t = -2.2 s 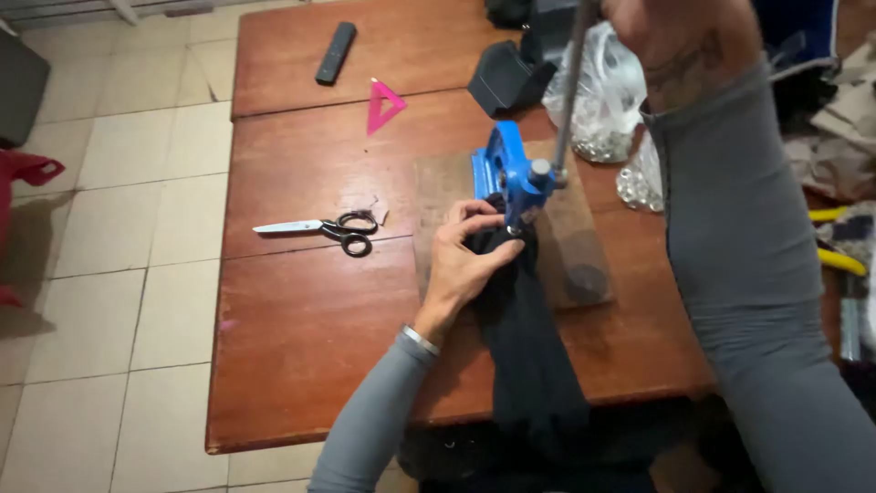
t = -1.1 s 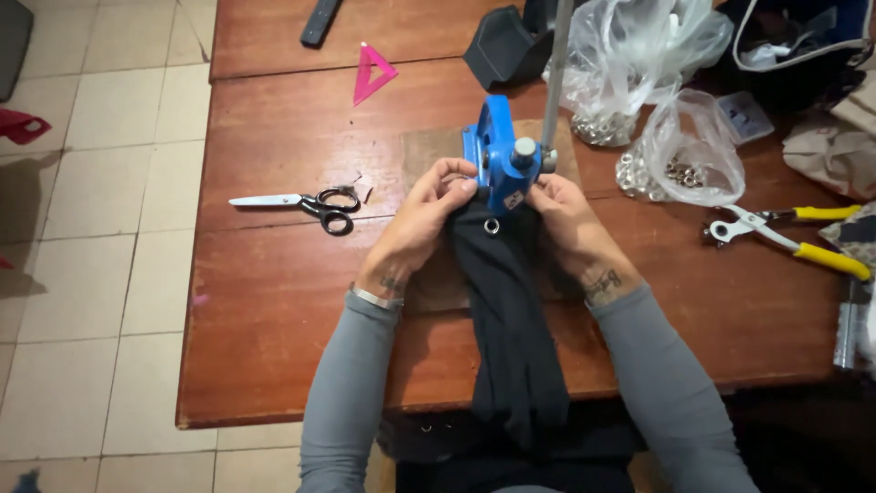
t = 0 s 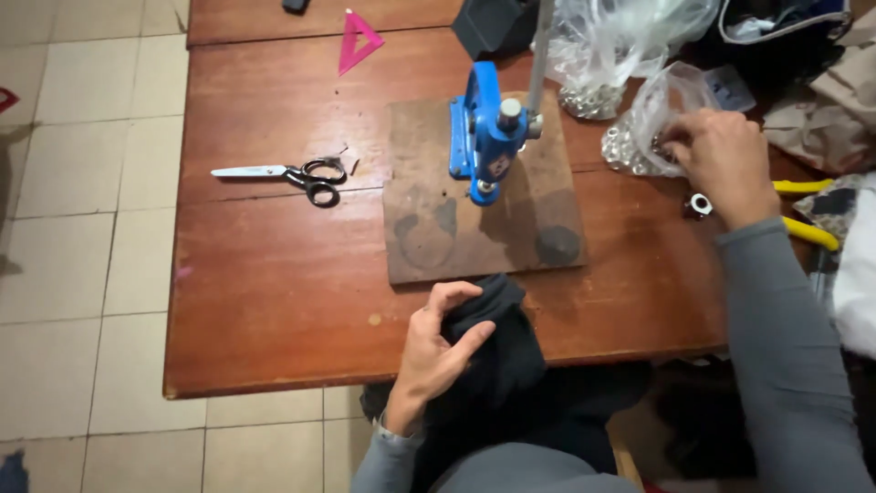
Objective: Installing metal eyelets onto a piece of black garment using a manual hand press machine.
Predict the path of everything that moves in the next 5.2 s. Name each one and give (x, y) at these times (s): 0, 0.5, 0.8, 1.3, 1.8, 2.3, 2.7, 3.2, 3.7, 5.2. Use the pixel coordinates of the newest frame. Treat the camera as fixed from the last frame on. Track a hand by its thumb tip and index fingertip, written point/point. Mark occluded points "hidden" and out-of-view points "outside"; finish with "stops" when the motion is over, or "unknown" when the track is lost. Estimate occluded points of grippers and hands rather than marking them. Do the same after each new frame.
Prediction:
black garment: (495, 342) (501, 357) (502, 355) (503, 352) (502, 353) (521, 367) (514, 328) (506, 289) (503, 291) (499, 282)
silver metal eyelet: hidden hidden (658, 153) (512, 185) (512, 191) (493, 199) (493, 199) hidden hidden hidden
left hand: (488, 325)/(474, 291) (488, 338)/(479, 296) (487, 337)/(480, 297) (488, 334)/(482, 295) (490, 335)/(484, 298) (505, 328)/(506, 293) (486, 271)/(487, 283) (468, 194)/(474, 201) (465, 152)/(469, 166) (458, 175)/(459, 184)
right hand: (665, 150)/(668, 137) (683, 140)/(690, 133) (661, 152)/(668, 139) (520, 191)/(522, 172) (517, 199)/(520, 183) (566, 321)/(555, 306) (530, 267)/(516, 263) (519, 186)/(507, 174) (522, 149)/(496, 150) (527, 168)/(521, 176)

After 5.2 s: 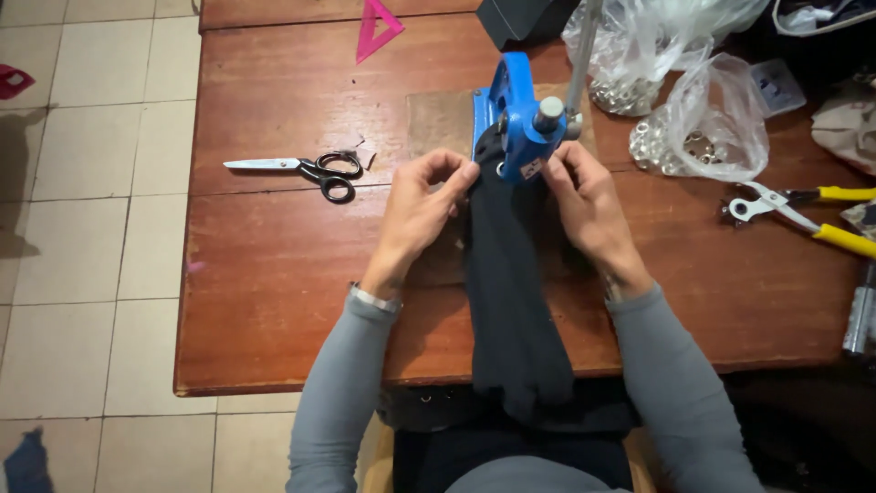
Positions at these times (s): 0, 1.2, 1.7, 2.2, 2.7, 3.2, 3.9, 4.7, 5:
left hand: (471, 166)/(471, 175) (520, 194)/(506, 165) (516, 193)/(509, 158) (514, 190)/(507, 166) (511, 193)/(497, 164) (511, 196)/(497, 166) (511, 192)/(494, 161) (503, 198)/(491, 168) (500, 199)/(490, 170)
right hand: (545, 161)/(538, 169) (538, 156)/(550, 146) (528, 180)/(527, 167) (525, 187)/(523, 170) (528, 192)/(524, 169) (526, 195)/(520, 173) (568, 196)/(557, 165) (518, 181)/(524, 169) (512, 189)/(523, 176)

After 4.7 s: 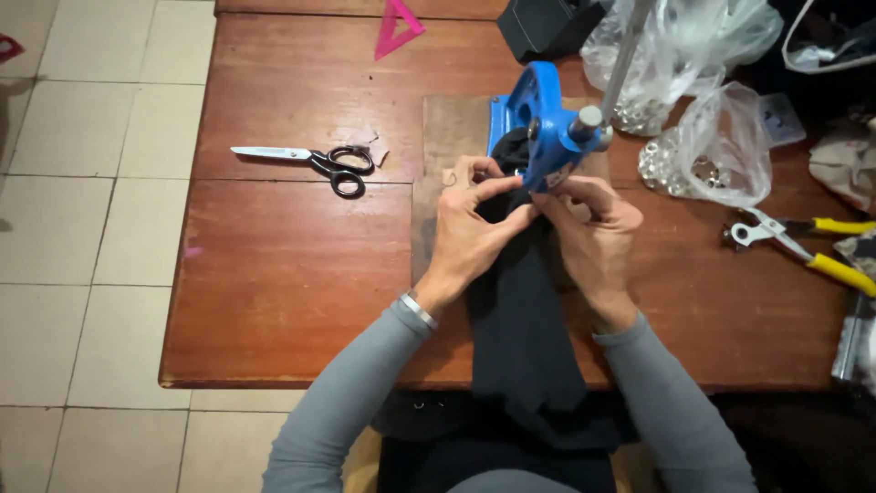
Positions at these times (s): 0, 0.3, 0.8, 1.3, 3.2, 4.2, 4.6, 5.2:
black garment: (524, 301) (520, 300) (521, 302) (524, 296) (542, 311) (535, 303) (536, 306) (543, 335)
metal press lever: (626, 58) (626, 58) (626, 58) (626, 58) hidden (681, 28) stops
left hand: (527, 210)/(517, 180) (523, 211)/(515, 182) (526, 210)/(516, 180) (531, 215)/(521, 179) (541, 213)/(528, 176) (518, 154)/(521, 137) (512, 192)/(515, 163) (520, 244)/(524, 223)
right hand: (542, 194)/(549, 183) (537, 202)/(548, 190) (533, 200)/(542, 179) (591, 156)/(588, 112) unknown

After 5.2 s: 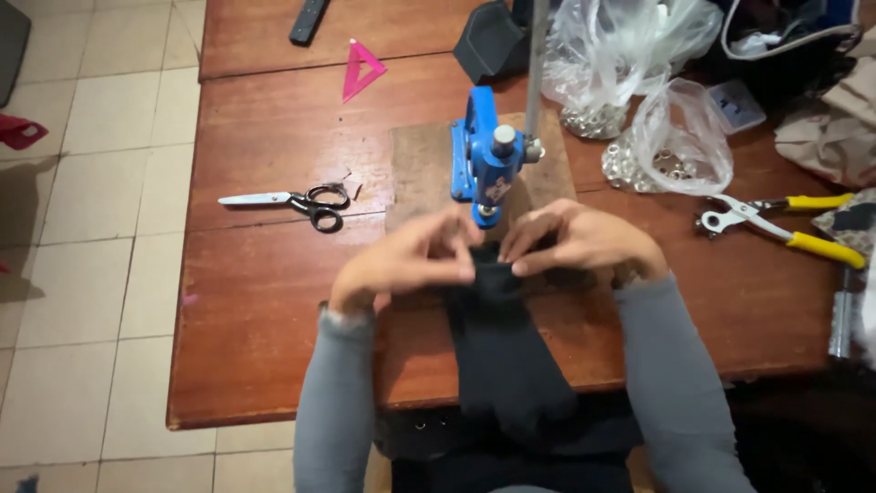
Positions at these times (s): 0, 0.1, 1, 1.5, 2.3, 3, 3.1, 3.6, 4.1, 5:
black garment: (504, 342) (511, 347) (506, 347) (498, 349) (501, 321) (498, 309) stops
left hand: (469, 256)/(473, 235) (485, 316)/(486, 290) (492, 325)/(488, 314) (481, 290)/(480, 272) (465, 232)/(462, 226) (461, 154)/(463, 165) (463, 144)/(466, 151) (443, 198)/(435, 203) (435, 175)/(437, 189) (442, 149)/(436, 152)
right hand: (521, 262)/(514, 254) (576, 233)/(562, 218) (534, 190)/(533, 172) (509, 236)/(496, 216) (511, 221)/(511, 206) (505, 160)/(488, 154) (501, 155)/(489, 148) (506, 180)/(502, 181) (514, 168)/(510, 187) (511, 152)/(510, 155)

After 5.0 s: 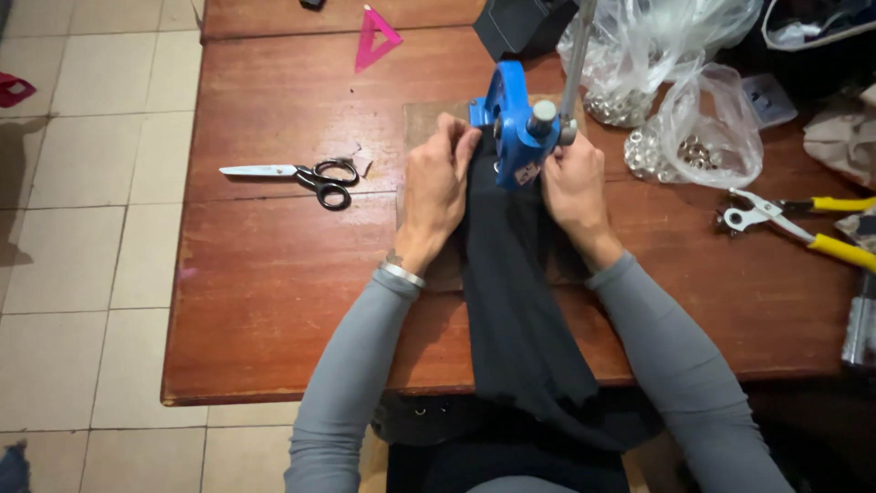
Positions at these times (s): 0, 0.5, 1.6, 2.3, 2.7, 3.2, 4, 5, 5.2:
left hand: (476, 130)/(468, 133) (479, 181)/(463, 160) (504, 200)/(498, 179) (511, 197)/(510, 174) (509, 196)/(508, 173) (508, 196)/(506, 177) (514, 200)/(507, 176) (511, 204)/(501, 178) (510, 206)/(500, 179)
right hand: (543, 140)/(542, 143) (534, 146)/(538, 161) (522, 200)/(527, 180) (516, 198)/(520, 174) (526, 193)/(531, 182) (523, 195)/(526, 182) (528, 202)/(526, 181) (600, 149)/(601, 143) (585, 154)/(601, 140)

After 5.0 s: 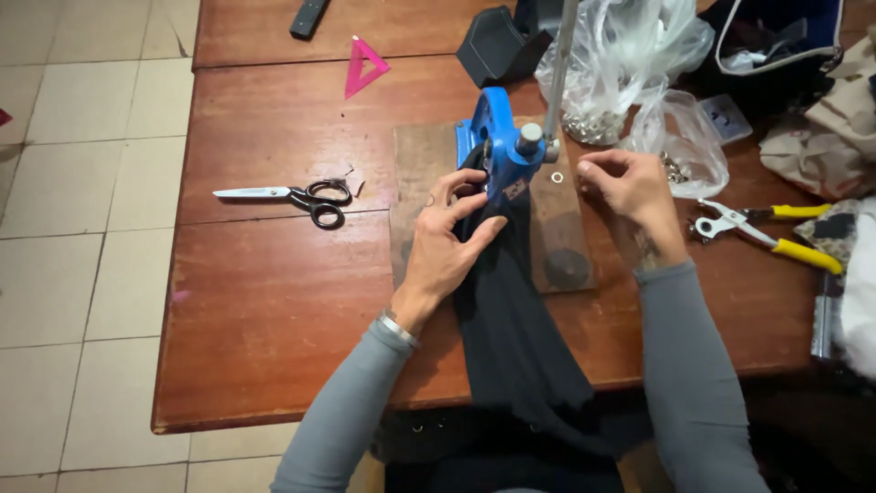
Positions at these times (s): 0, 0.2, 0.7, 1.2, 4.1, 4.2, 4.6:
metal press lever: (561, 66) (561, 66) (561, 66) (561, 66) hidden (577, 77) (577, 77)
silver washer ring: (557, 177) (556, 176) (505, 207) (494, 211) stops
left hand: (499, 219)/(489, 194) (499, 221)/(488, 195) (494, 220)/(487, 195) (494, 224)/(487, 197) (492, 221)/(482, 191) (490, 224)/(481, 180) (467, 459)/(448, 472)
right hand: (577, 167)/(578, 161) (564, 172)/(578, 159) (515, 210)/(517, 205) (504, 211)/(505, 194) unknown

